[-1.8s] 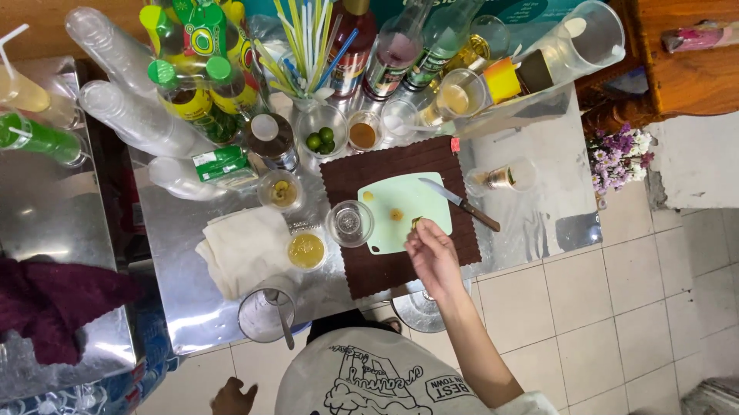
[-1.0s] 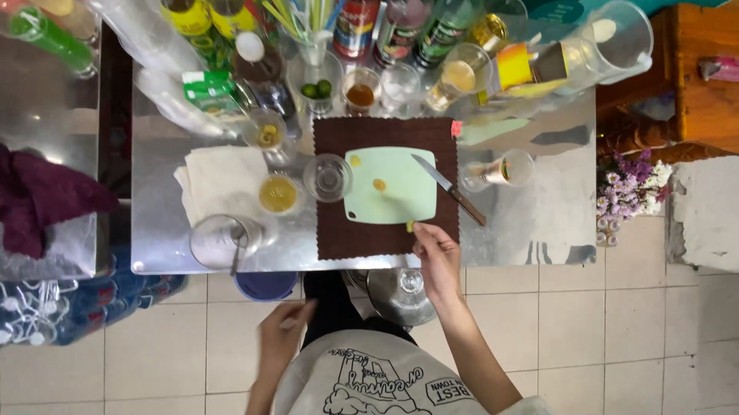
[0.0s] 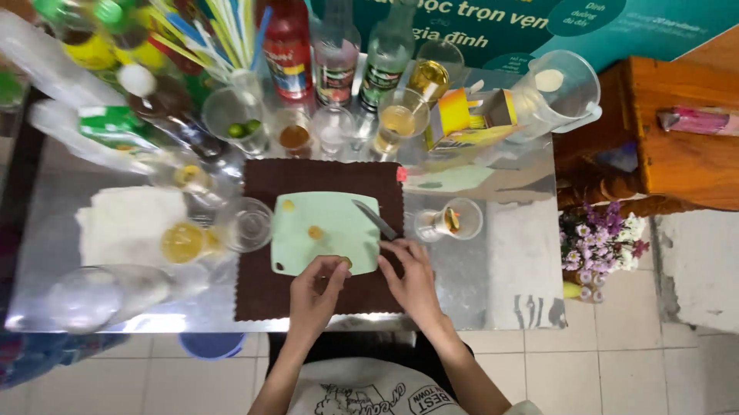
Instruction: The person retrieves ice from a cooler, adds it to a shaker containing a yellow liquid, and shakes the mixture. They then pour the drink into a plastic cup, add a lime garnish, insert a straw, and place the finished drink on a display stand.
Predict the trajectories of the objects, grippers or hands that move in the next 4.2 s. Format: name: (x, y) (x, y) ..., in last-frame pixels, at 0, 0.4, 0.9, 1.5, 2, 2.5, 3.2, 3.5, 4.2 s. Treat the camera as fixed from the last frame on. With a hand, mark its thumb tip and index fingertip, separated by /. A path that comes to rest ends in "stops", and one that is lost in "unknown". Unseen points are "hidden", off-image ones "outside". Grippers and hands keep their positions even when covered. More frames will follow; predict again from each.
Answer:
green lime slice: (346, 265) (365, 257) (373, 246) (379, 274) (374, 303) (389, 298) (359, 260) (364, 255) (357, 254)
wooden-handled knife: (389, 232) (399, 245) (401, 256) (386, 286) (379, 293) (393, 283) (390, 267) (397, 268) (388, 265)
left hand: (344, 265)/(349, 266) (365, 261)/(367, 260) (370, 250)/(373, 252) (372, 276)/(381, 278) (368, 305)/(376, 310) (384, 300)/(393, 305) (362, 264)/(358, 268) (362, 261)/(360, 262) (361, 273)/(358, 265)
right hand: (378, 259)/(380, 248) (403, 261)/(405, 242) (406, 272)/(392, 244) (391, 299)/(386, 271) (387, 313)/(383, 292) (396, 302)/(397, 285) (400, 284)/(391, 263) (402, 280)/(392, 264) (412, 287)/(391, 264)

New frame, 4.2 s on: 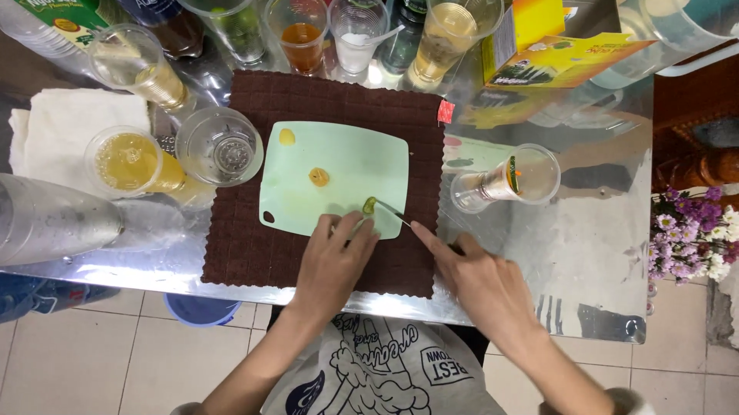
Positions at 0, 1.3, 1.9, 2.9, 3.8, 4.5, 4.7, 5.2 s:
wooden-handled knife: (411, 226) (414, 225) (408, 230) (431, 227) (409, 234) (403, 230) stops
left hand: (372, 233)/(369, 222) (367, 226)/(363, 203) (367, 224)/(367, 211) (374, 236)/(370, 214) (384, 242)/(372, 215) stops
right hand: (443, 258)/(417, 224) (438, 263)/(418, 221) (450, 267)/(414, 228) (461, 267)/(437, 222) (460, 280)/(414, 231) (453, 273)/(408, 226) stops

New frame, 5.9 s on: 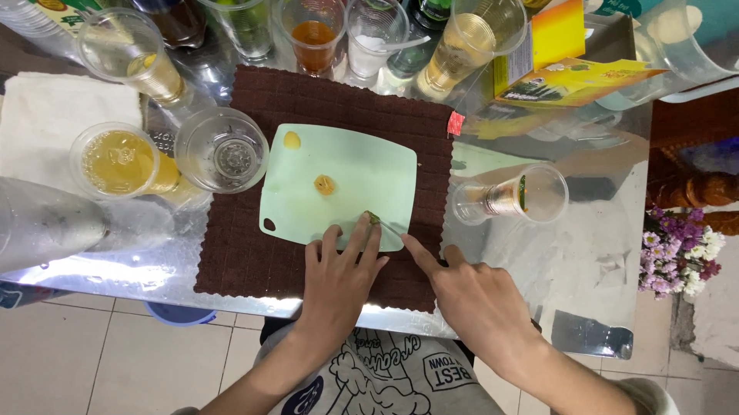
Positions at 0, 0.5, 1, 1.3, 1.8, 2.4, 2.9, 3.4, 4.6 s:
wooden-handled knife: (405, 237) (415, 243) (411, 246) (407, 242) (405, 241) (405, 240) (407, 240) (420, 247) (401, 239)
right hand: (468, 286)/(409, 231) (472, 286)/(420, 239) (456, 292)/(419, 244) (461, 286)/(412, 239) (458, 284)/(409, 237) (456, 283)/(410, 237) (465, 287)/(410, 235) (481, 295)/(427, 243) (458, 287)/(406, 233)

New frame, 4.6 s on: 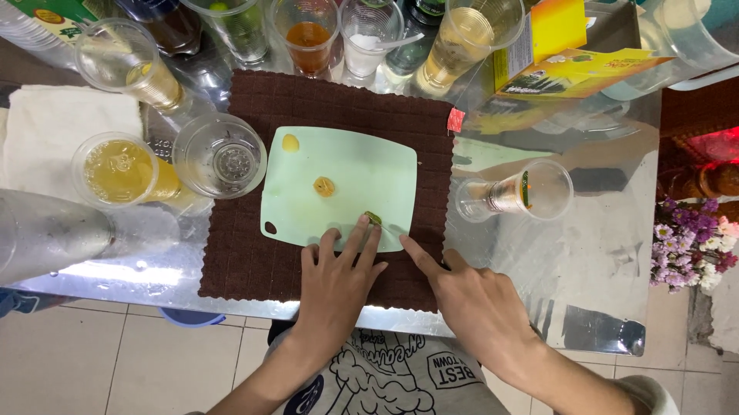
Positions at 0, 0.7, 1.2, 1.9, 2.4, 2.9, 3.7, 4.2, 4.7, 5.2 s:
wooden-handled knife: (403, 239) (417, 249) (407, 243) (401, 240) (414, 249) (411, 249) (399, 235) (417, 244) (417, 199) (404, 195)
left hand: (385, 262)/(375, 226) (388, 268)/(371, 226) (391, 265)/(373, 225) (390, 266)/(373, 224) (386, 266)/(372, 225) (382, 263)/(371, 225) (383, 270)/(373, 226) (381, 266)/(368, 226) (375, 229)/(378, 217) (378, 230)/(380, 228)
right hand: (462, 286)/(408, 232) (476, 296)/(424, 244) (462, 294)/(412, 235) (453, 286)/(405, 236) (469, 301)/(420, 245) (443, 288)/(416, 242) (450, 274)/(400, 229) (481, 276)/(420, 231) (439, 229)/(415, 203) (431, 224)/(402, 199)

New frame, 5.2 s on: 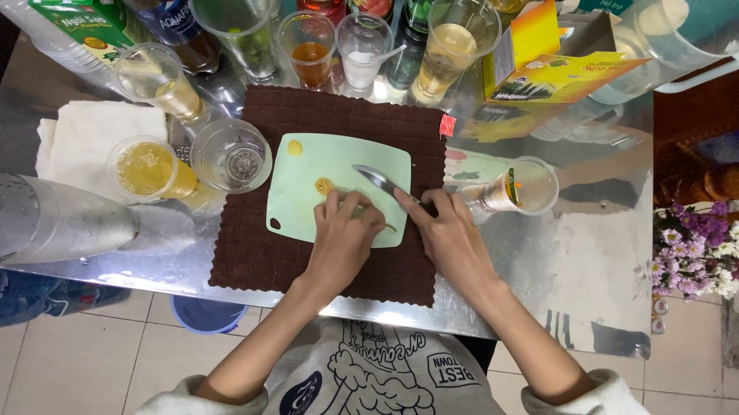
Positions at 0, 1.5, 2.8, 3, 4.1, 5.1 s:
green lime slice: hidden (192, 227) (200, 239) (209, 239) (202, 243) (164, 161)
wooden-handled knife: (400, 194) (411, 208) stops
left hand: (376, 227)/(378, 226) (175, 237)/(166, 227) (193, 240)/(178, 237) (199, 244)/(185, 242) (185, 251)/(181, 246) (192, 265)/(185, 250)
right hand: (426, 221)/(398, 197) (188, 222)/(185, 219) (201, 235)/(185, 234) (206, 228)/(190, 229) (210, 251)/(205, 238) (163, 151)/(156, 148)

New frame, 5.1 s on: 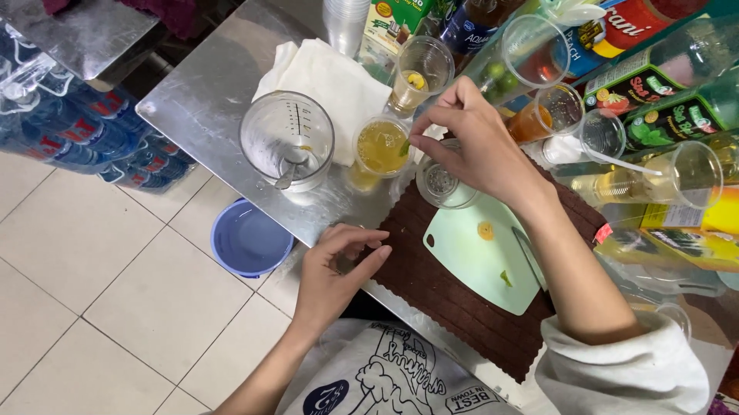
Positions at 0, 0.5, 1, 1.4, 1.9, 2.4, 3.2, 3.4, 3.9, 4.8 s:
left hand: (390, 252)/(388, 235) (386, 251)/(387, 237) (386, 253)/(387, 237) (383, 247)/(377, 217) (375, 238)/(364, 215) (395, 219)/(350, 166) (395, 181)/(349, 135) (404, 180)/(355, 131) (405, 173)/(363, 129) (402, 175)/(364, 131)
right hand: (419, 143)/(417, 139) (404, 140)/(406, 132) (423, 128)/(423, 115) (489, 142)/(489, 119) (543, 173)/(549, 153) (611, 112)/(617, 109) (625, 3)/outside outside outside outside

